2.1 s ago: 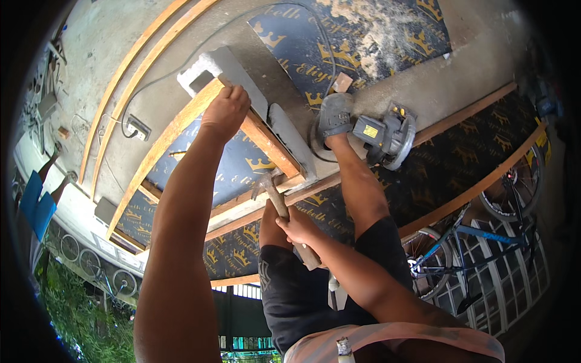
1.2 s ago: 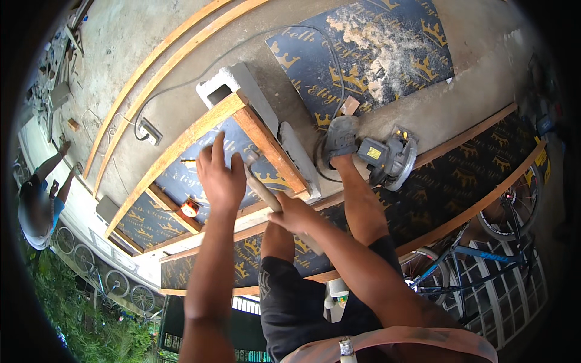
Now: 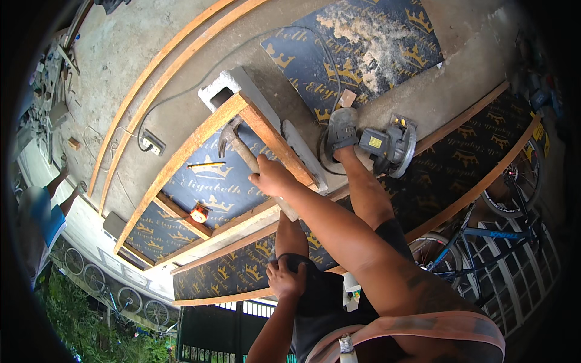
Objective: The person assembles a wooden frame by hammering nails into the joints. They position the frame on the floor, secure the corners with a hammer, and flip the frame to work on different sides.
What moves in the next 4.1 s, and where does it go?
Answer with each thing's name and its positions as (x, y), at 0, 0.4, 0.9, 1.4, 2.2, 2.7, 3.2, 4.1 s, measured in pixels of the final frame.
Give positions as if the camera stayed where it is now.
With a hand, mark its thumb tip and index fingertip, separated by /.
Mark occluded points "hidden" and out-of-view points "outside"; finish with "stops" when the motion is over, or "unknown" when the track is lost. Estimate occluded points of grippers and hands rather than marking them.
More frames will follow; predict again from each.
claw hammer with wooden handle: (249, 160) (265, 174) (296, 119) (291, 123) (320, 131) (349, 186) (342, 197) (338, 193)
left hand: (303, 266)/(285, 258) (287, 249)/(277, 245) (247, 111)/(240, 116) (247, 112)/(243, 119) (243, 113)/(237, 118) (292, 165)/(280, 164) (298, 169)/(288, 176) (296, 170)/(287, 178)
right hand: (251, 177)/(262, 166) (268, 197)/(272, 187) (286, 127)/(293, 127) (281, 133)/(288, 131) (309, 136)/(312, 137) (345, 188)/(343, 190) (336, 199)/(335, 198) (334, 198)/(335, 200)

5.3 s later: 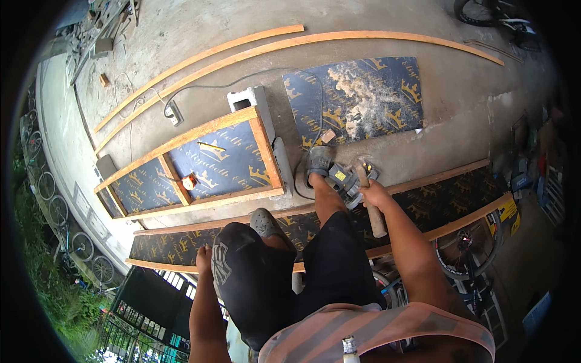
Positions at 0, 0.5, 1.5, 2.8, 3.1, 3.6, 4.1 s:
claw hammer with wooden handle: (366, 184) (367, 176) (283, 90) (267, 66) (264, 68) (261, 64) (267, 78)
left hand: (205, 245)/(208, 247) (238, 206)/(241, 210) (263, 95)/(267, 101) (266, 100)/(267, 107) stops
right hand: (359, 188)/(364, 185) (357, 178)/(363, 178) (284, 100)/(293, 93) (267, 76)/(276, 72) (265, 76)/(275, 71) (259, 73)/(270, 69) (271, 86)/(280, 80)

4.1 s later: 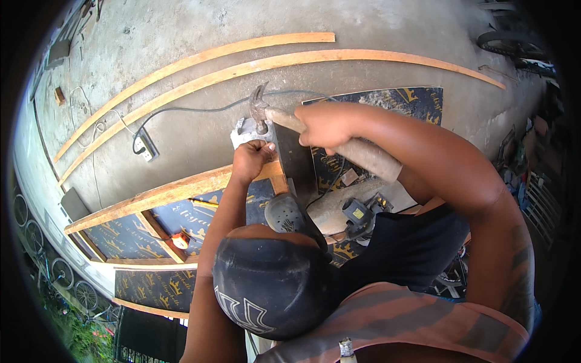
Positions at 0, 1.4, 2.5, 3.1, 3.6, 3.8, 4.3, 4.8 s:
claw hammer with wooden handle: (292, 123) (299, 92) (304, 97) (312, 102) (301, 102) (316, 66) (303, 90) (305, 142)
left hand: (273, 145)/(272, 150) (227, 159)/(224, 167) (226, 163)/(223, 171) (221, 155)/(217, 167) (221, 154)/(219, 166) (223, 154)/(221, 166) stops
right hand: (302, 140)/(313, 128) (297, 112)/(305, 101) (303, 111)/(307, 96) (311, 120)/(317, 108) (311, 120)/(312, 106) (308, 94)/(311, 80) (312, 112)/(312, 100) (323, 144)/(315, 131)

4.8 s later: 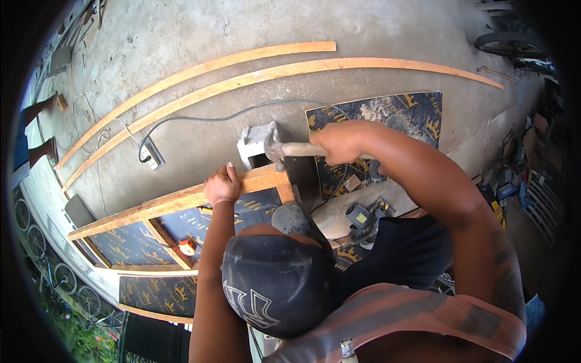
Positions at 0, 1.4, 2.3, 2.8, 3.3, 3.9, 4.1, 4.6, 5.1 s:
claw hammer with wooden handle: (309, 150) (311, 119) (309, 77) (319, 75) (310, 135) (325, 73) (309, 122) (314, 79) (315, 76)
right hand: (326, 152)/(318, 139) (325, 132)/(319, 120) (311, 100)/(311, 88) (310, 101)/(311, 90) (320, 139)/(316, 126) (316, 101)/(316, 90) (324, 135)/(319, 125) (316, 107)/(314, 95) (308, 100)/(309, 87)

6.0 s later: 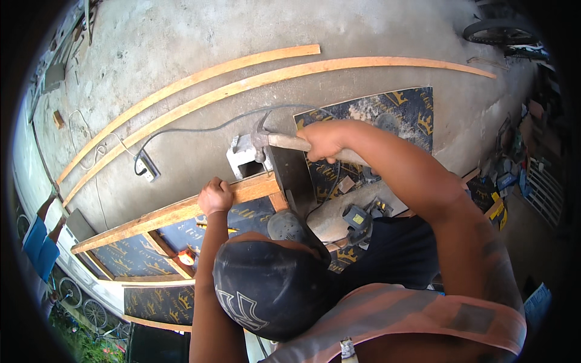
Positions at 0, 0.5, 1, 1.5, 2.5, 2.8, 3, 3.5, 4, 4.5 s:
claw hammer with wooden handle: (298, 143) (293, 107) (300, 80) (297, 142) (301, 77) (295, 90) (299, 147) (285, 105) (298, 84) (294, 150)
right hand: (311, 149)/(306, 136) (303, 125)/(299, 114) (291, 114)/(290, 102) (304, 142)/(300, 132) (289, 107)/(291, 94) (298, 116)/(296, 103) (314, 151)/(307, 138) (295, 125)/(293, 113) (290, 111)/(292, 101) (304, 152)/(301, 141)

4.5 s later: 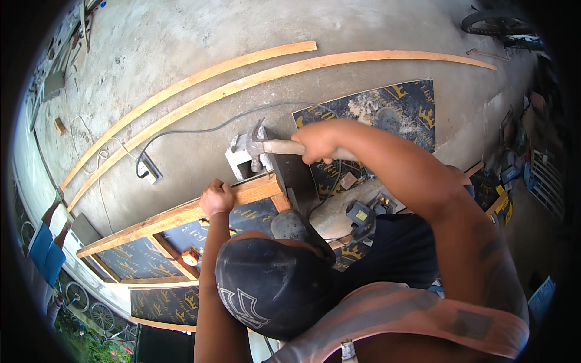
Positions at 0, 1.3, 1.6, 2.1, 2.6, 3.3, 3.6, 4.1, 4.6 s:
claw hammer with wooden handle: (292, 147) (297, 88) (290, 105) (295, 99) (298, 150) (298, 114) (293, 98) (295, 140) (350, 131)
right hand: (302, 149)/(299, 137) (291, 113)/(293, 101) (300, 124)/(298, 113) (295, 128)/(293, 116) (309, 150)/(304, 139) (303, 140)/(299, 130) (294, 128)/(294, 118) (301, 145)/(300, 134) (334, 146)/(337, 136)

